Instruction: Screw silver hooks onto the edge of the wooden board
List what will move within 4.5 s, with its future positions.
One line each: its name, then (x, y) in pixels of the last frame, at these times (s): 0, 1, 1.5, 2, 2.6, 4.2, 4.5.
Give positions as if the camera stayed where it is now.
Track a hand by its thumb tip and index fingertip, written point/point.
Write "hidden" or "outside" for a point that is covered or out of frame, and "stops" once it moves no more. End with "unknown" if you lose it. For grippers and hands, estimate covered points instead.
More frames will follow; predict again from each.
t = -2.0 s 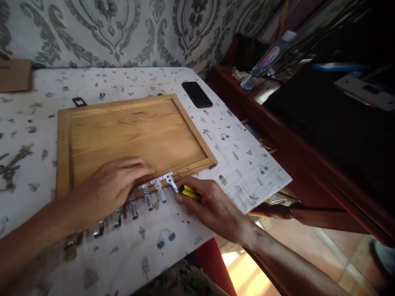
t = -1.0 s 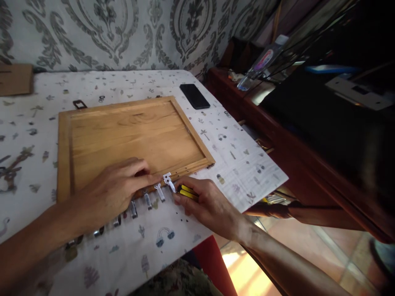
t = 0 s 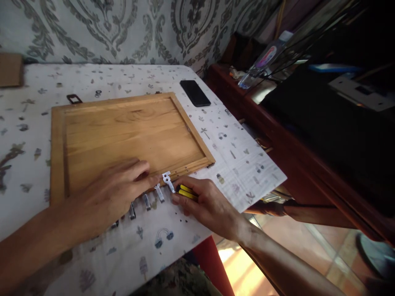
yellow and black screwdriver: (187, 192) (187, 192) (188, 193) (190, 190) (155, 191) (159, 182) (162, 183)
silver hook: (169, 183) (169, 182) (170, 183) (170, 181) (131, 186) (138, 193) (142, 193)
left hand: (145, 181)/(155, 189) (142, 179)/(156, 188) (141, 181)/(158, 189) (143, 179)/(158, 188) (131, 175)/(138, 174) outside outside
right hand: (169, 195)/(173, 201) (167, 196)/(175, 202) (170, 194)/(174, 200) (172, 193)/(175, 199) (107, 212)/(145, 207) (123, 195)/(145, 192) (128, 197)/(148, 194)

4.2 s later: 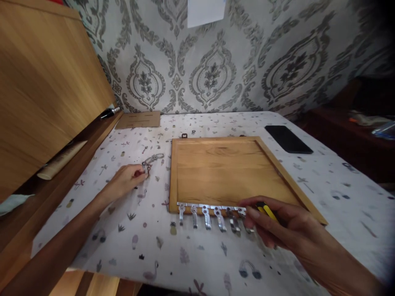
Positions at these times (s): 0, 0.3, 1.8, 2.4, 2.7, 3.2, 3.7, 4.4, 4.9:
yellow and black screwdriver: (267, 211) (266, 214) (331, 278) (303, 247) (286, 243) (280, 240) (277, 240) (274, 231) (284, 242)
silver hook: (243, 212) (242, 215) (284, 242) (279, 222) (266, 225) (261, 222) (259, 223) (259, 219) (261, 220)
left hand: (147, 174)/(138, 180) (147, 176)/(138, 182) (307, 249)/(277, 255) (263, 209)/(256, 213) (242, 199)/(244, 206) (242, 207)/(244, 215) (238, 206)/(240, 213) (235, 206)/(250, 215) (223, 206)/(243, 219)
right hand: (240, 207)/(241, 216) (238, 211)/(240, 220) (283, 247)/(278, 246) (274, 235)/(283, 248) (268, 240)/(269, 242) (265, 238)/(266, 238) (263, 235)/(263, 237) (258, 226)/(263, 235) (264, 229)/(258, 230)

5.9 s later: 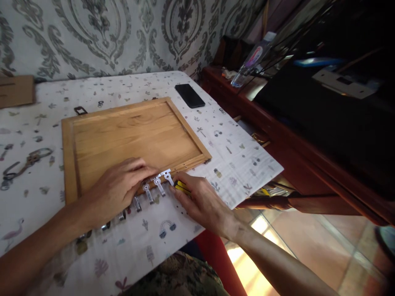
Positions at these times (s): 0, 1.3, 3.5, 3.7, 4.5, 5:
yellow and black screwdriver: (181, 187) (187, 189) (190, 156) stops
left hand: (143, 175)/(159, 176) (135, 184)/(161, 181) (140, 184)/(160, 184) (139, 181)/(160, 185) (135, 167)/(149, 171) (54, 148)/(77, 142)
right hand: (171, 187)/(170, 191) (172, 190)/(172, 193) (199, 145)/(188, 150) (195, 145)/(189, 152) (200, 147)/(192, 153) (192, 141)/(187, 150)

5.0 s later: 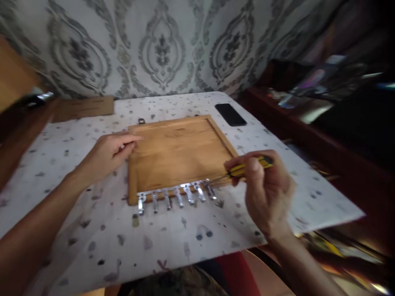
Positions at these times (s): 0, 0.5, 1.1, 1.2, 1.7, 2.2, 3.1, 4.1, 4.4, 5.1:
metal keychain clasp: (110, 149) (110, 149) (107, 150) (107, 151) (96, 131) (100, 124) hidden hidden (115, 127) (115, 127)
small screw: hidden hidden hidden hidden hidden hidden (114, 142) (124, 139) (183, 165) (207, 178)
left hand: (132, 145)/(141, 144) (91, 147)/(100, 145) (102, 154)/(100, 158) (102, 154)/(99, 158) (98, 128)/(96, 126) (109, 128)/(106, 123) (115, 138)/(112, 133) (122, 139)/(121, 139) (185, 165)/(180, 168) (209, 177)/(203, 182)
right hand: (247, 155)/(235, 163) (245, 152)/(233, 164) (248, 150)/(231, 164) (247, 150)/(232, 163) (247, 154)/(235, 164) (250, 155)/(235, 165) (249, 151)/(234, 163) (254, 155)/(238, 164) (251, 155)/(240, 164) (254, 157)/(245, 165)

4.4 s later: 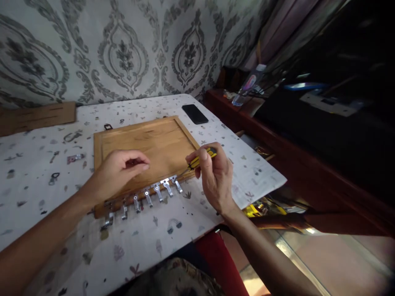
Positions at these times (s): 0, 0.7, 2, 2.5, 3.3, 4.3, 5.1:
small screw: (149, 165) (175, 174) (176, 179) stops
left hand: (150, 165)/(147, 169) (176, 173)/(172, 179) (174, 175)/(176, 181) (173, 175)/(176, 180) (167, 170)/(173, 171) (160, 179)/(170, 187) (164, 182)/(168, 189)

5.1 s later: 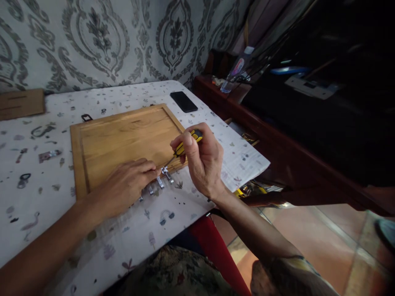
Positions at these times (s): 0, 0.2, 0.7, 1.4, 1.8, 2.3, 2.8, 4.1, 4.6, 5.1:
yellow and black screwdriver: (180, 149) (178, 149) (173, 147) (172, 149) (171, 149) (171, 144) (172, 149) (171, 155) (170, 151) (171, 146)
right hand: (183, 132)/(181, 140) (176, 133)/(178, 142) (158, 133)/(171, 140) (166, 133)/(167, 137) (157, 139)/(167, 142) (165, 130)/(162, 129) (155, 139)/(176, 138) (160, 146)/(178, 142) (165, 141)/(165, 137) (167, 145)/(164, 136)

